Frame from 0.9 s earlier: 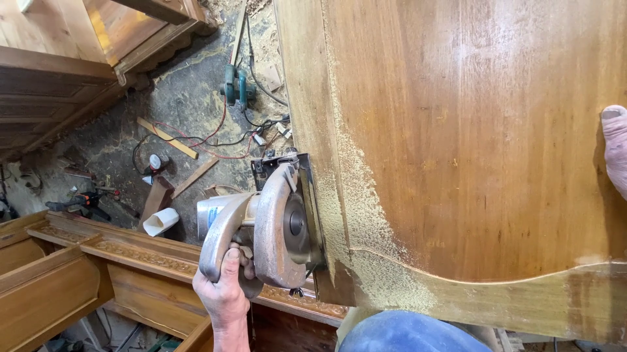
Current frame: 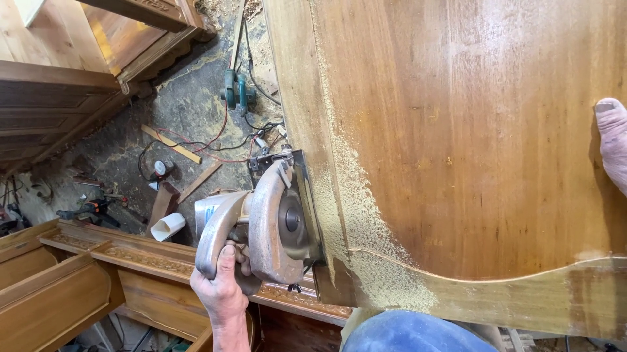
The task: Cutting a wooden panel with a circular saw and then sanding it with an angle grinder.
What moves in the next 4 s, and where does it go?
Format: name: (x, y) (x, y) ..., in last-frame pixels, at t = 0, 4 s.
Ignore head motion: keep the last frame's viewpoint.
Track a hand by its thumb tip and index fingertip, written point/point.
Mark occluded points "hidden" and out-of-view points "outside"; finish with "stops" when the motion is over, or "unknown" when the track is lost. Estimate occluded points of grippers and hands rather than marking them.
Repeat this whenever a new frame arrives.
silver circular saw: (261, 225) (252, 192)
left hand: (230, 245)/(237, 252) (219, 207)/(226, 220)
right hand: (616, 103)/(610, 115) (595, 108)/(598, 141)

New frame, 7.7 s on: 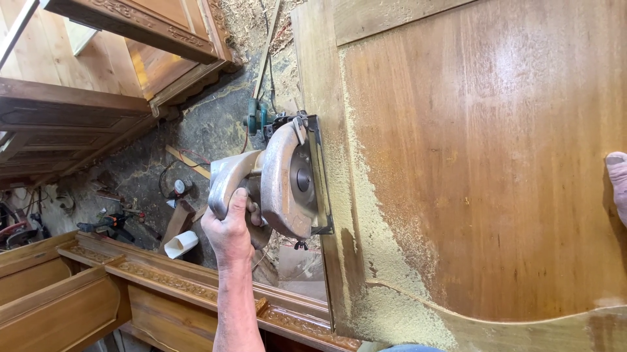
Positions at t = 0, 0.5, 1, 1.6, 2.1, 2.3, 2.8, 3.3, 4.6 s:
silver circular saw: (274, 184) (267, 180) (261, 180) (272, 188) (274, 193) (274, 193) (274, 187) (273, 179) (268, 160)
left hand: (243, 187)/(248, 207) (237, 183)/(242, 201) (243, 204)/(254, 195) (251, 217)/(252, 219) (251, 215)/(249, 217) (250, 216)/(250, 216) (250, 211)/(250, 209) (250, 200)/(251, 199) (246, 179)/(250, 182)

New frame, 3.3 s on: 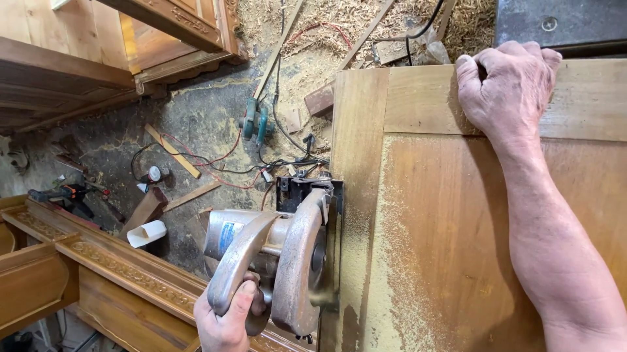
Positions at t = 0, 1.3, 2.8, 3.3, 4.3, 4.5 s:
silver circular saw: (279, 256) (279, 241) (281, 227) (281, 222) (282, 209) (282, 208)
left hand: (251, 284)/(250, 276) (251, 266)/(255, 263) (253, 244)/(257, 249) (253, 238)/(257, 239) (254, 223)/(255, 237) (254, 221)/(254, 233)

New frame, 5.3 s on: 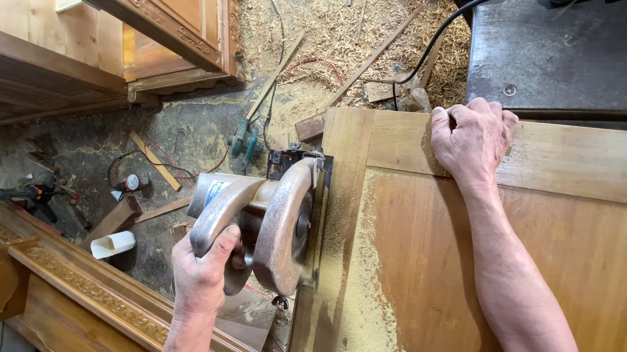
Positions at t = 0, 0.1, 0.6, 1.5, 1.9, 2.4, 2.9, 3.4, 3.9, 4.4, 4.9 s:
silver circular saw: (265, 219) (265, 217) (267, 212) (268, 200) (269, 193) (269, 185) (272, 176) (272, 169) (270, 162) (272, 155) (272, 144)
left hand: (235, 229)/(233, 239) (235, 228)/(233, 235) (234, 220)/(233, 222) (236, 204)/(236, 206) (237, 196)/(238, 204) (239, 188)/(237, 187) (244, 173)/(241, 195) (244, 168)/(242, 191) (239, 159)/(240, 178) (243, 150)/(240, 167) (241, 134)/(241, 146)

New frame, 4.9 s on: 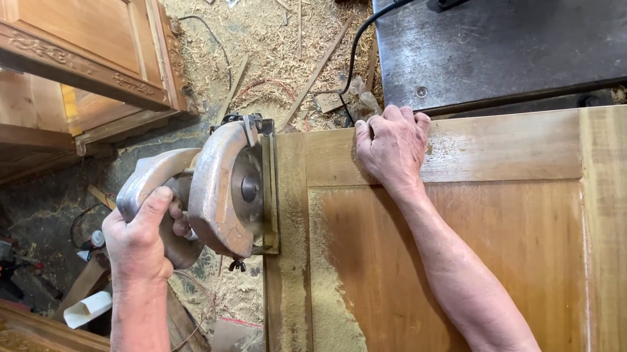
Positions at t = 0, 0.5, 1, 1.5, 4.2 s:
silver circular saw: (204, 190) (205, 184) (206, 168) (172, 230) (260, 232)
left hand: (167, 188)/(171, 199) (167, 182)/(170, 192) (167, 162)/(169, 169) (135, 230)/(131, 244) (245, 238)/(243, 235)
right hand: (359, 123)/(370, 133) (359, 123)/(370, 132) (359, 123)/(371, 133) (360, 124)/(367, 126) (340, 236)/(357, 200)

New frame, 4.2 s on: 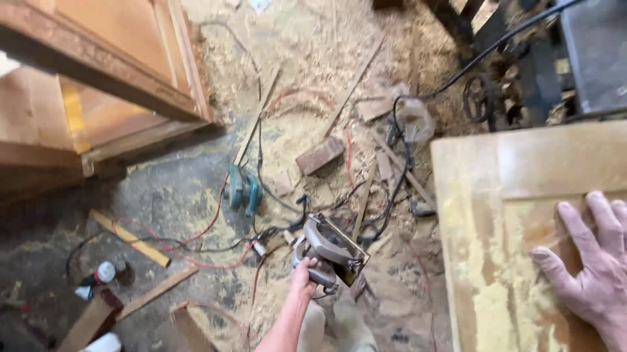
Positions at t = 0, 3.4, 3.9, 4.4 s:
silver circular saw: (329, 252) hidden hidden outside
wooden door panel: (544, 264) (602, 334) (547, 282) outside
left hand: (314, 261)/(309, 257) (418, 193)/(387, 178) unknown
right hand: (539, 254)/(565, 209) outside outside outside

